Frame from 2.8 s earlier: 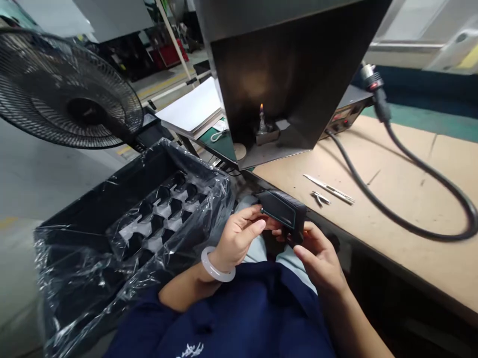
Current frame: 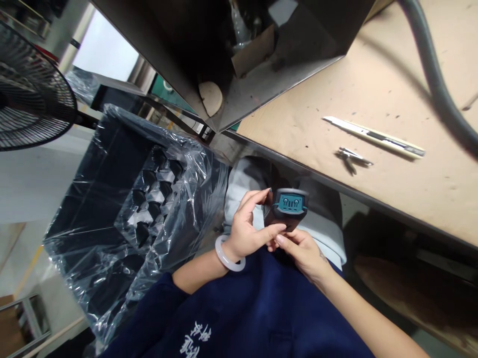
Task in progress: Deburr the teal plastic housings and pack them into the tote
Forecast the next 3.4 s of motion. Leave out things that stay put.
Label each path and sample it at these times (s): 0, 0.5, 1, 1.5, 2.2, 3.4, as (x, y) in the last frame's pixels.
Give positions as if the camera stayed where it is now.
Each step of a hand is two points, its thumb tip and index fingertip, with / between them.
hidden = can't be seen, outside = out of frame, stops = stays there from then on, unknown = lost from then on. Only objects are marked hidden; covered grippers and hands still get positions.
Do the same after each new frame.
black and teal plastic housing: (287, 208) (280, 206) (267, 194) (260, 193) (272, 202) (283, 219)
metal nail clippers: (353, 159) (353, 159) (353, 159) (300, 220) (289, 235) (330, 215)
left hand: (284, 224)/(272, 193) (281, 218)/(269, 197) (257, 194)/(260, 193) (251, 201)/(258, 184) (263, 215)/(266, 189) (281, 236)/(288, 202)
right hand: (274, 237)/(269, 243) (270, 247)/(273, 260) unknown

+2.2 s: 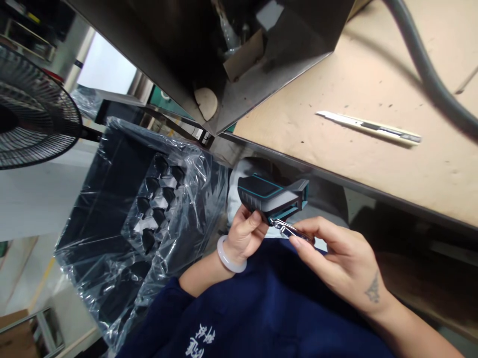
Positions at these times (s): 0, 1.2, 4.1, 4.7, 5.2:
black and teal plastic housing: (272, 198) (283, 214) (256, 217) (265, 216) (274, 225)
metal nail clippers: (290, 230) (329, 206) (327, 219) (314, 230) (330, 222)
left hand: (263, 211)/(265, 187) (281, 230)/(287, 197) (266, 247)/(257, 212) (262, 247)/(260, 227) (267, 257)/(269, 202)
right hand: (293, 235)/(294, 241) (333, 216)/(324, 207) (331, 229)/(330, 227) (324, 240)/(318, 233) (339, 232)/(333, 229)

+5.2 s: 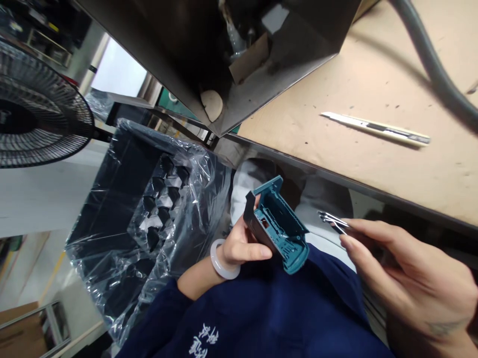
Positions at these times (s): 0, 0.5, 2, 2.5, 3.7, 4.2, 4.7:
black and teal plastic housing: (276, 225) (279, 230) (259, 212) (258, 199) (236, 202) (244, 199) (271, 226)
metal nail clippers: (333, 222) (341, 208) (382, 166) stops
cream utility knife: (376, 129) (376, 129) (296, 211) (276, 246) (272, 242) (268, 279) (309, 202)
left hand: (269, 256)/(272, 202) (262, 255)/(278, 202) (265, 236)/(253, 192) (255, 209)/(248, 187) (256, 211)/(222, 198) (262, 209)/(226, 194) (274, 237)/(258, 219)
right hand: (343, 233)/(337, 229) (348, 216)/(349, 210) (302, 217)/(297, 210) (294, 246)/(285, 244) (282, 249)/(271, 245) (281, 280)/(268, 281) (284, 208)/(290, 218)

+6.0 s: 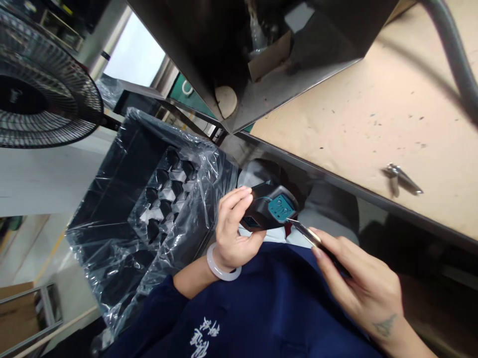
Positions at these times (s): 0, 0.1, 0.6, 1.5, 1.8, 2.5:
black and teal plastic housing: (269, 207) (270, 207) (274, 208) (273, 208) (279, 213) (283, 214)
cream utility knife: (314, 240) (314, 242) (326, 243) (327, 241) (324, 240) (305, 252)
left hand: (260, 218)/(253, 196) (262, 219)/(256, 196) (264, 220)/(260, 199) (264, 221)/(258, 198) (268, 224)/(267, 203) (275, 227)/(270, 206)
right hand: (317, 248)/(307, 232) (316, 251)/(302, 237) (322, 246)/(322, 243) (325, 245)/(327, 244) (319, 246)/(322, 236) (310, 258)/(303, 255)

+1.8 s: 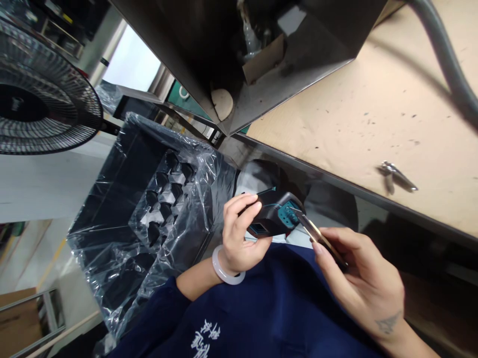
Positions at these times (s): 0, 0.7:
cream utility knife: (320, 239) (301, 252)
right hand: (315, 245)/(317, 235) (305, 257)/(299, 254)

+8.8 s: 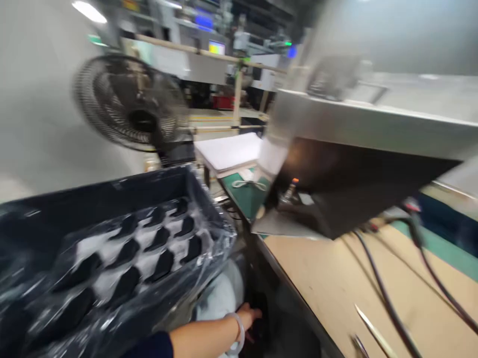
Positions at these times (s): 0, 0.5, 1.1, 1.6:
black and teal plastic housing: hidden hidden (301, 347) (288, 350)

